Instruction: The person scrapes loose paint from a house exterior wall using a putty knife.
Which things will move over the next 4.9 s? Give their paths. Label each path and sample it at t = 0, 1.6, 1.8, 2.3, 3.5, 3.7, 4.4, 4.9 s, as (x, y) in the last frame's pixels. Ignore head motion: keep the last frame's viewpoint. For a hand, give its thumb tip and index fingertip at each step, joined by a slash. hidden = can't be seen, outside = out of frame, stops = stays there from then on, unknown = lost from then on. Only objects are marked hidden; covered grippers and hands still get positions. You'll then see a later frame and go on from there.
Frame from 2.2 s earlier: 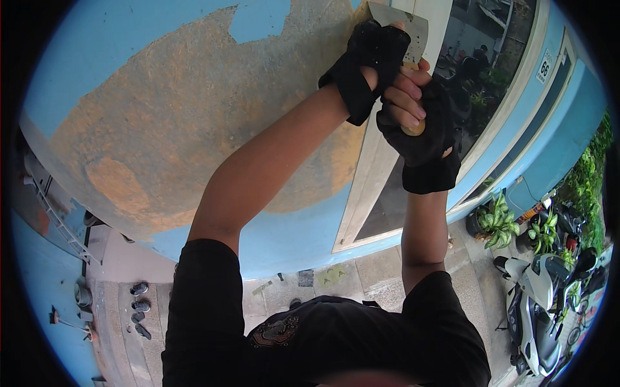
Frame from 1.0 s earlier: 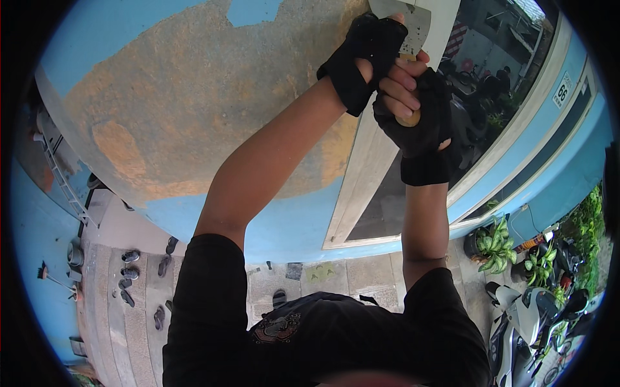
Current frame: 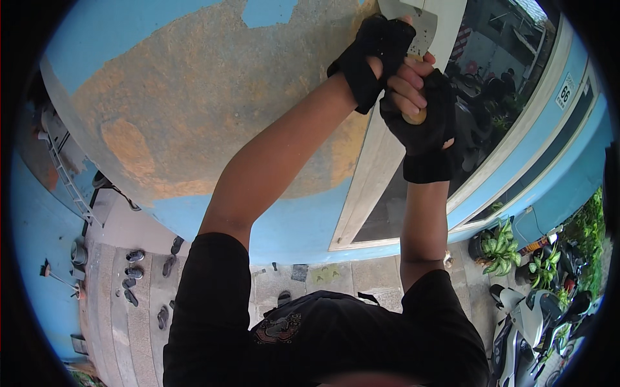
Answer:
putty knife with wooden handle: (416, 50) (378, 169) (340, 207) (318, 240) (377, 267) (337, 274) (330, 266) (372, 250)
left hand: (409, 24)/(420, 39) (324, 213)/(327, 185) (314, 256)/(326, 216) (315, 285)/(320, 243) (335, 302)/(334, 262) (337, 298)/(337, 269) (333, 296)/(342, 270) (320, 306)/(336, 272)
right hand: (421, 62)/(432, 61) (362, 180)/(362, 190) (327, 218)/(328, 223) (315, 248)/(313, 234) (358, 273)/(359, 256) (336, 282)/(330, 266) (312, 274)/(318, 254) (345, 258)/(355, 240)

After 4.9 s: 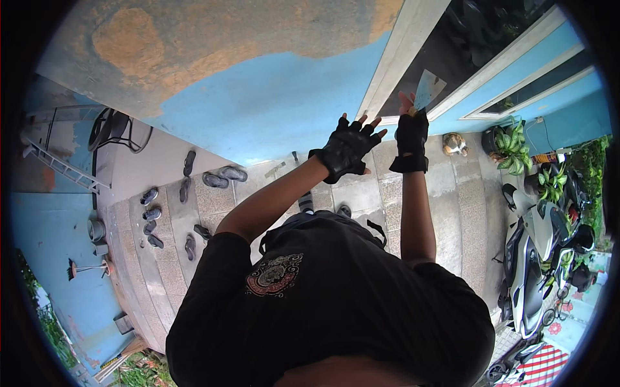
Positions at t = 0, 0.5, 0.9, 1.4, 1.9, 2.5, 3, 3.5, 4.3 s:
putty knife with wooden handle: (419, 103) (393, 98) (355, 94) (378, 86) (408, 86) (393, 73) (420, 53) outside outside
left hand: (368, 171)/(382, 130) (380, 125)/(381, 101) (394, 144)/(401, 123) (403, 170)/(414, 156) (356, 91)/(364, 92) (384, 64)/(394, 64) (412, 39)/(417, 54) outside unknown
right hand: (394, 111)/(399, 94) (387, 102)/(386, 89) (371, 118)/(372, 95) (383, 109)/(383, 84) (391, 95)/(390, 82) (376, 87)/(373, 87) (424, 66)/(411, 71) outside outside

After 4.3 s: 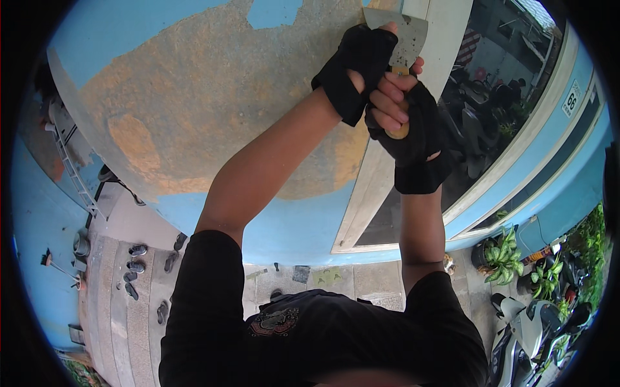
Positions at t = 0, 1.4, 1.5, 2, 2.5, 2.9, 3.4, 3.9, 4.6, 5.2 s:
putty knife with wooden handle: (402, 62) (408, 58) (407, 66) (410, 56) (410, 46) (406, 54) (402, 48) (402, 41) (406, 53) (402, 113)
left hand: (393, 27)/(410, 47) (393, 27)/(413, 44) (396, 24)/(415, 43) (395, 21)/(413, 44) (395, 16)/(418, 44) (392, 9)/(417, 38) (394, 1)/(416, 35) (393, 8)/(414, 33) (393, 19)/(408, 37) (394, 97)/(398, 107)
right hand: (399, 75)/(405, 84) (407, 73)/(412, 77) (408, 74)/(415, 84) (412, 69)/(420, 85) (412, 62)/(421, 77) (410, 59)/(417, 74) (402, 58)/(415, 75) (408, 57)/(414, 74) (412, 62)/(419, 78) (397, 127)/(397, 134)

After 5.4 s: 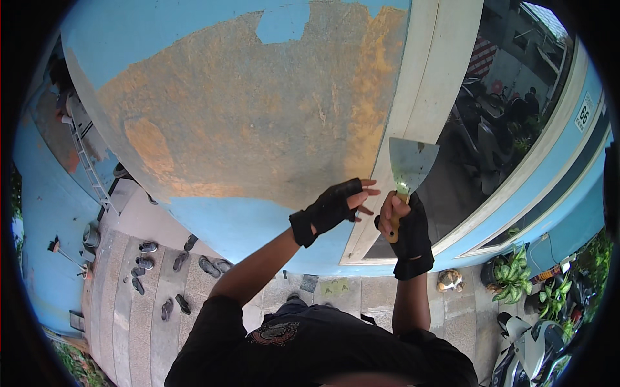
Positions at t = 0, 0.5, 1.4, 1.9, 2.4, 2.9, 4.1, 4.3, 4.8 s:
putty knife with wooden handle: (404, 184) (393, 216) (400, 102) (411, 108) (401, 98) (401, 88) (409, 84) (408, 92) (408, 90)
left hand: (366, 189)/(374, 184) (347, 232)/(356, 212) (415, 148)/(424, 123) (418, 135)/(418, 116) (437, 118)/(407, 110) (449, 101)/(419, 91) (450, 88)/(428, 81) (453, 86)/(430, 81) (455, 84)/(433, 77)
right hand: (397, 195)/(394, 209) (383, 225)/(383, 231) (393, 127)/(388, 124) (417, 122)/(424, 135) (404, 110)/(411, 128) (411, 93)/(412, 111) (412, 89)/(418, 105) (408, 91)/(418, 108) (406, 88)/(417, 106)

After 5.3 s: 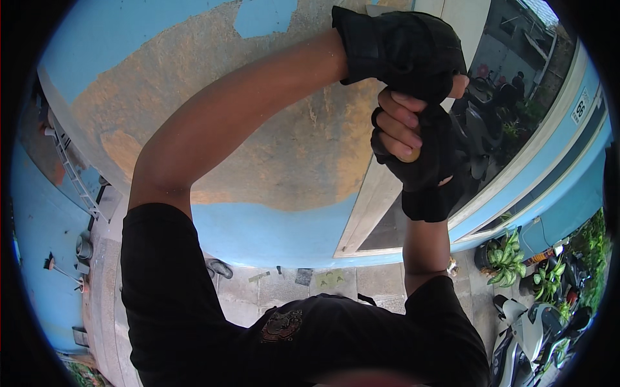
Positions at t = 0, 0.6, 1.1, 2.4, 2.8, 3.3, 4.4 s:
putty knife with wooden handle: (410, 83) (424, 83) (417, 67) (413, 71) (413, 54) (419, 64) (420, 63)
left hand: (458, 84)/(433, 73) (407, 62)/(402, 59) (396, 20)/(405, 40) (388, 13)/(395, 36) (391, 18)/(393, 38) (395, 22)/(399, 37) (394, 23)/(398, 34)
right hand: (408, 92)/(421, 113) (423, 97)/(434, 120) (411, 85)/(428, 105) (407, 79)/(423, 96) (408, 76)/(425, 97) (411, 87)/(428, 107) (415, 82)/(434, 103)

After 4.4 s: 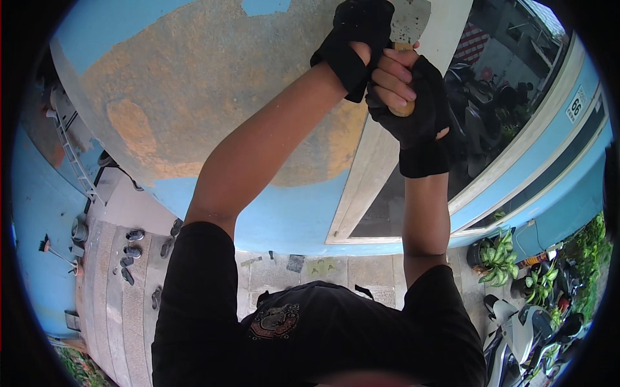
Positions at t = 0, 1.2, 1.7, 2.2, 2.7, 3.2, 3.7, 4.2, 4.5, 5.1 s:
putty knife with wooden handle: (404, 40) (401, 35) (404, 36) (407, 40) (398, 41) (338, 185) (325, 220) (360, 239) (369, 261) (300, 266)
left hand: (383, 7)/(387, 18) (386, 3)/(386, 20) (387, 8)/(389, 19) (392, 8)/(392, 23) (388, 1)/(386, 8) (331, 165)/(335, 166) (322, 229)/(329, 221) (331, 260)/(330, 227) (321, 273)/(320, 243) (300, 263)/(285, 223)
right hand: (397, 53)/(414, 72) (392, 52)/(407, 70) (394, 49)/(409, 67) (401, 50)/(415, 70) (390, 44)/(408, 65) (334, 198)/(335, 203) (317, 233)/(318, 233) (354, 241)/(350, 244) (361, 262)/(356, 249) (289, 280)/(282, 256)

